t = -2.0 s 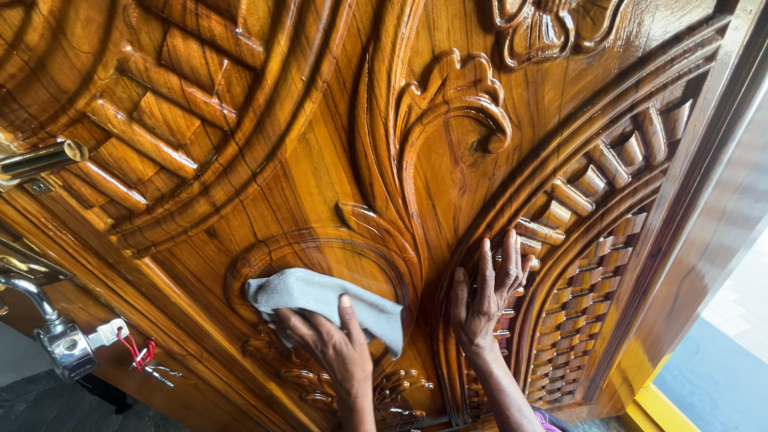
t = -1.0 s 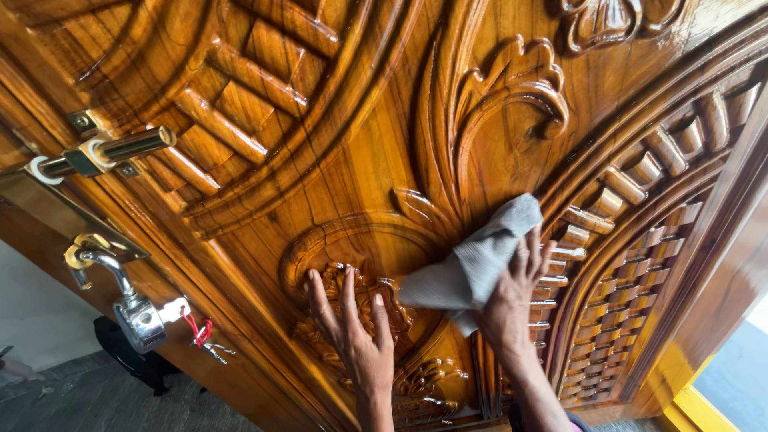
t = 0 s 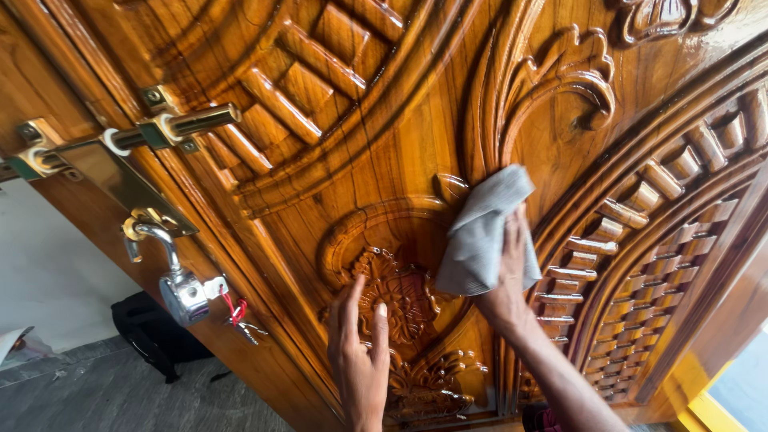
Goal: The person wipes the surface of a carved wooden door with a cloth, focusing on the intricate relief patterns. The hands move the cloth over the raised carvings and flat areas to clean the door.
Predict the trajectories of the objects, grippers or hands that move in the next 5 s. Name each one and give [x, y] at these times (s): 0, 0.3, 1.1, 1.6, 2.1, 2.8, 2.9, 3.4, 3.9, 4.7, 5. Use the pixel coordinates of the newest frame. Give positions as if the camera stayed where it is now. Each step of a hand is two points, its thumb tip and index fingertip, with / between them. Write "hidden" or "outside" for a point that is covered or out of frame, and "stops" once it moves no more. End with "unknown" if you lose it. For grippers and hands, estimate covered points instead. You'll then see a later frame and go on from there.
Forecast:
light grey cloth: [486, 234] [469, 261] [533, 254] [526, 244] [451, 251] [500, 223] [497, 203] [428, 260] [432, 246] [486, 273] [492, 271]
left hand: [378, 304]/[359, 276] [453, 323]/[436, 279] [424, 313]/[434, 292] [353, 306]/[354, 288] [391, 295]/[348, 283] [384, 299]/[335, 294] [383, 298]/[335, 291] [322, 341]/[257, 363] [322, 351]/[258, 357] [412, 334]/[382, 302] [516, 327]/[494, 280]
right hand: [461, 257]/[475, 217] [443, 278]/[450, 239] [544, 266]/[549, 243] [485, 254]/[503, 229] [398, 276]/[384, 245] [459, 240]/[424, 214] [438, 233]/[423, 199] [410, 270]/[363, 259] [393, 263]/[375, 227] [448, 290]/[453, 256] [535, 292]/[508, 245]

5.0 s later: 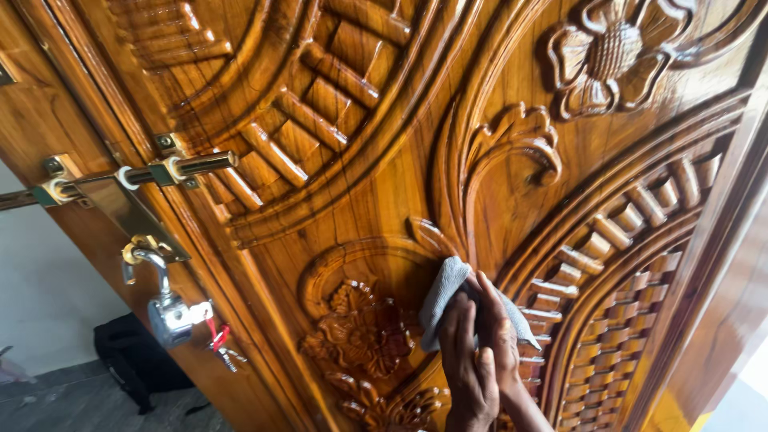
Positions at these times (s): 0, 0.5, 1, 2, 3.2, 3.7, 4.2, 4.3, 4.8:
light grey cloth: [466, 300] [393, 286] [464, 257] [510, 265] [333, 298] [466, 259] [488, 321] [488, 321] [459, 310]
left hand: [483, 352]/[467, 308] [439, 279]/[404, 255] [481, 261]/[466, 246] [527, 270]/[515, 248] [369, 275]/[324, 262] [502, 256]/[478, 221] [513, 336]/[495, 300] [513, 338]/[495, 302] [474, 338]/[457, 297]
right hand: [502, 320]/[482, 278] [543, 291]/[547, 262] [534, 286]/[536, 264] [561, 313]/[569, 272] [546, 293]/[558, 267] [567, 304]/[574, 268] [572, 313]/[576, 272] [567, 310]/[575, 273] [510, 296]/[526, 284]

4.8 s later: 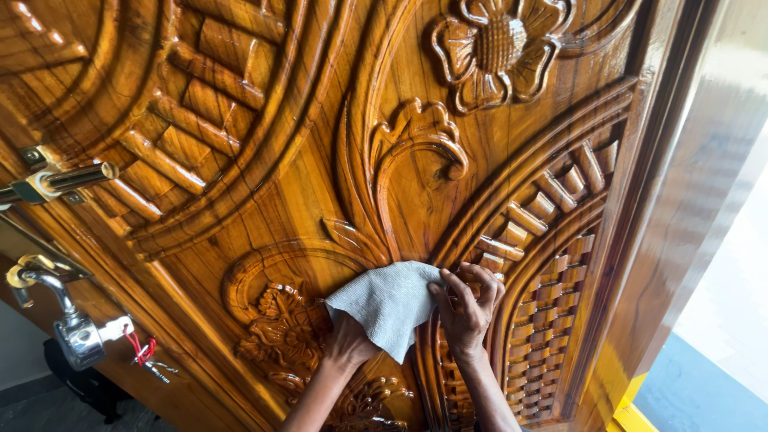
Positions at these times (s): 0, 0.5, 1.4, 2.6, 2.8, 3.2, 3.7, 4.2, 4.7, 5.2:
light grey cloth: [386, 302] [405, 323] [387, 309] [438, 260] [441, 271] [418, 213] [373, 189] [238, 276] [334, 249] [299, 249]
left hand: [407, 327]/[389, 288] [403, 375]/[405, 358] [441, 316]/[434, 285] [477, 284]/[483, 251] [478, 290]/[489, 257] [473, 239]/[454, 190] [436, 208]/[408, 159] [291, 259]/[235, 241] [391, 259]/[361, 228] [359, 254]/[320, 219]
right hand: [432, 285]/[445, 273] [433, 285]/[446, 282] [449, 285]/[454, 275] [503, 297]/[510, 255] [504, 298]/[512, 255] [507, 294]/[514, 254] [508, 289]/[516, 253] [505, 285]/[512, 254] stops

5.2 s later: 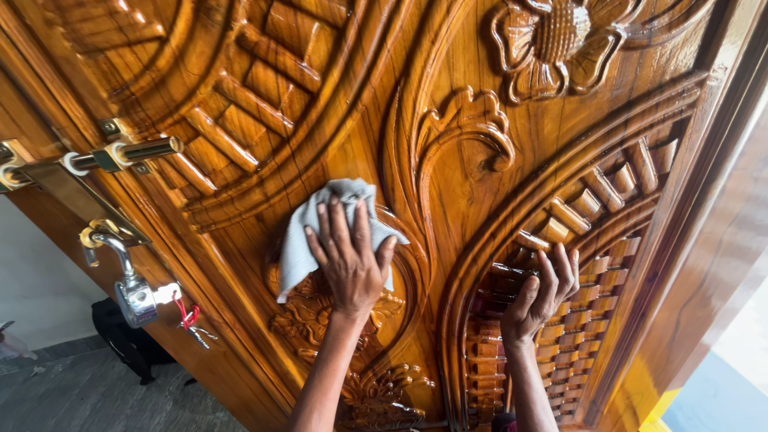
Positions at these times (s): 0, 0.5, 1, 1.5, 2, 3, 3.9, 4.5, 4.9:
light grey cloth: [334, 233] [423, 310] [453, 300] [383, 317] [338, 355] [457, 333] [446, 225] [520, 162] [414, 146]
left hand: [390, 242]/[355, 206] [467, 332]/[457, 298] [489, 320]/[480, 289] [428, 331]/[408, 300] [368, 345]/[333, 338] [484, 364]/[490, 329] [498, 236]/[475, 194] [564, 194]/[567, 137] [481, 162]/[445, 110]
right hand: [535, 278]/[540, 251] [537, 278]/[540, 250] [535, 282]/[539, 255] [532, 282]/[537, 255] [530, 280]/[536, 256] [544, 298]/[544, 257] [549, 294]/[548, 256] [546, 287]/[546, 254] [543, 284]/[542, 255]

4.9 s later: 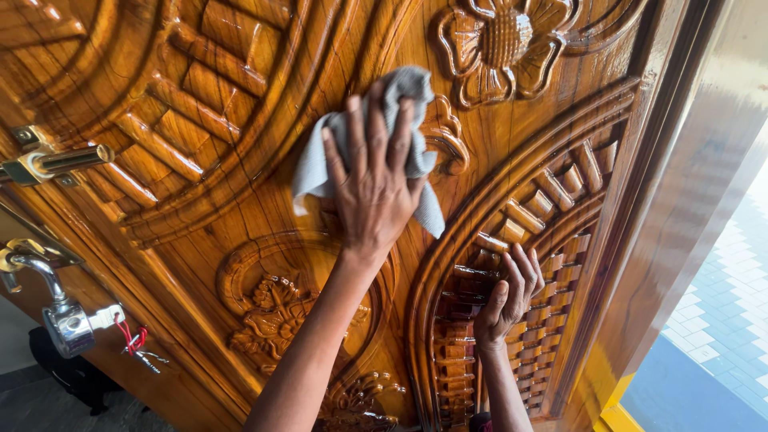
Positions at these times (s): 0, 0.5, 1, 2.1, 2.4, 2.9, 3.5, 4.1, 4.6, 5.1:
light grey cloth: [370, 146] [287, 233] [307, 203] [322, 188] [413, 236] [421, 287] [395, 301] [379, 308] [369, 269] [370, 322]
left hand: [440, 161]/[399, 108] [342, 223]/[283, 192] [362, 207]/[320, 160] [388, 195]/[349, 151] [460, 252]/[448, 206] [462, 314]/[457, 269] [436, 312]/[421, 276] [416, 322]/[404, 294] [332, 381]/[334, 365] [285, 370]/[273, 353]
right hand: [506, 281]/[505, 252] [504, 282]/[503, 255] [506, 281]/[502, 255] [507, 277]/[502, 255] [507, 278]/[501, 255] [504, 279]/[499, 255] [489, 285]/[494, 263] [394, 305]/[392, 289] [336, 279]/[368, 244] [353, 351]/[347, 320]

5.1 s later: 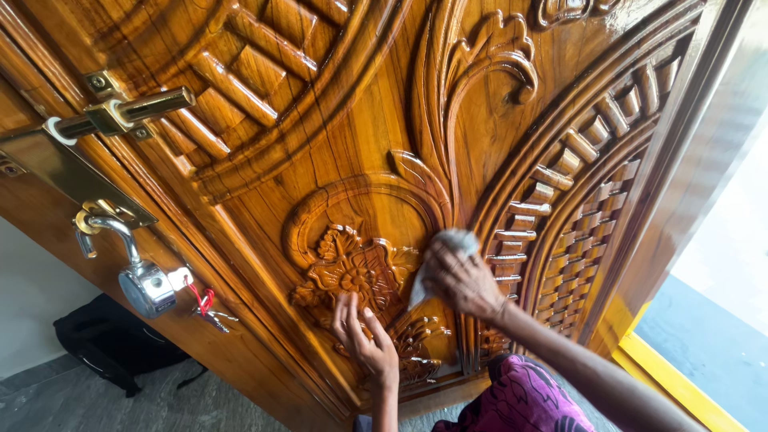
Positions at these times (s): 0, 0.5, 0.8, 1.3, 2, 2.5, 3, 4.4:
light grey cloth: [442, 260] [363, 244] [440, 176] [441, 290] [483, 227] [491, 209] [542, 224] [412, 239]
left hand: [367, 311]/[353, 296] [382, 286]/[336, 279] [377, 283]/[336, 274] [376, 284]/[338, 272] [377, 280]/[338, 271] [378, 279]/[338, 271] [377, 282]/[338, 273] [350, 272]/[311, 259]
right hand: [425, 290]/[421, 259] [371, 283]/[335, 247] [413, 215]/[428, 165] [432, 321]/[432, 286] [454, 248]/[479, 212] [464, 226]/[496, 192] [537, 232]/[552, 207] [421, 269]/[401, 240]

